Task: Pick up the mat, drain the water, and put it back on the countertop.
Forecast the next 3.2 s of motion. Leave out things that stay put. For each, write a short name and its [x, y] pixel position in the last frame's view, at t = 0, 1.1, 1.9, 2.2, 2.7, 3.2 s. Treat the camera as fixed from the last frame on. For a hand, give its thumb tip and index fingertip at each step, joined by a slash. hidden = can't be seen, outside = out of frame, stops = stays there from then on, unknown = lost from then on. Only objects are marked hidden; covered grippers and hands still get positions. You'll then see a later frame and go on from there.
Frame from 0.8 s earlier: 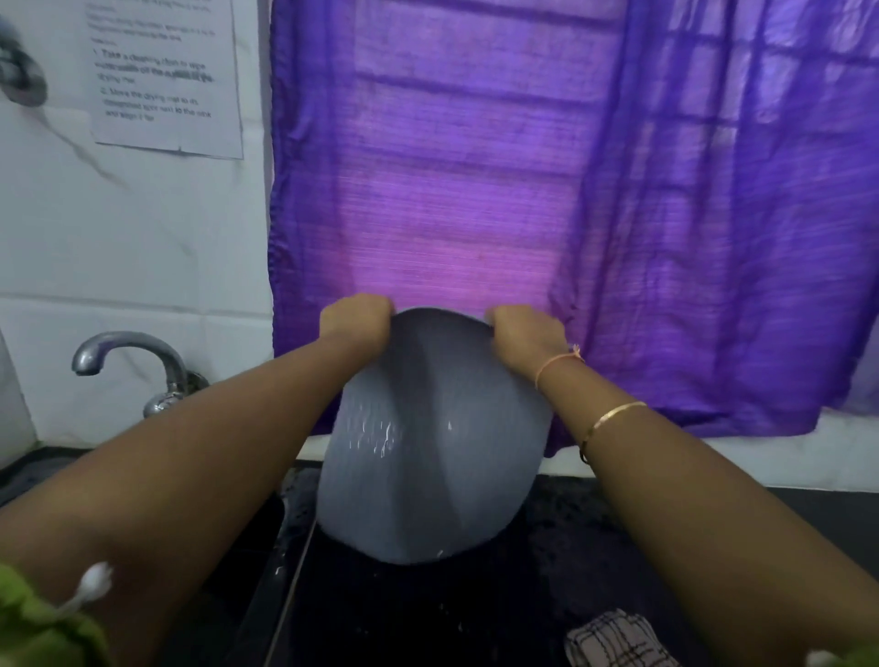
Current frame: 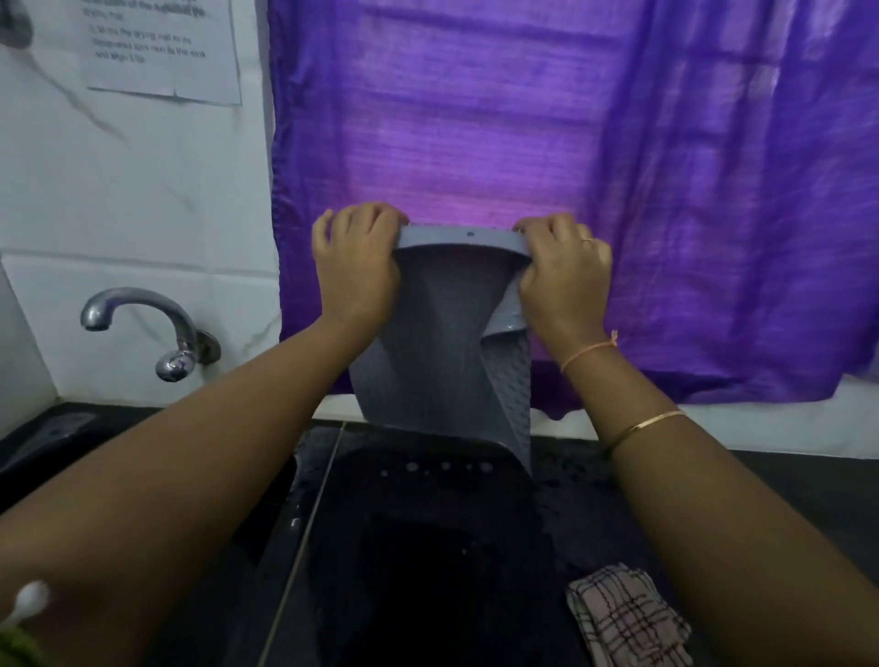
gray silicone drying mat: [442, 344] [443, 360] [423, 514] [433, 512] [422, 554] [423, 598]
left hand: [369, 247]/[389, 227] [394, 263]/[387, 260] [364, 601]/[398, 584] [358, 586]/[387, 564] outside/[368, 656] outside
right hand: [542, 263]/[523, 238] [540, 271]/[506, 260] [503, 610]/[481, 545] [529, 574]/[513, 564] [540, 666]/[500, 647] outside

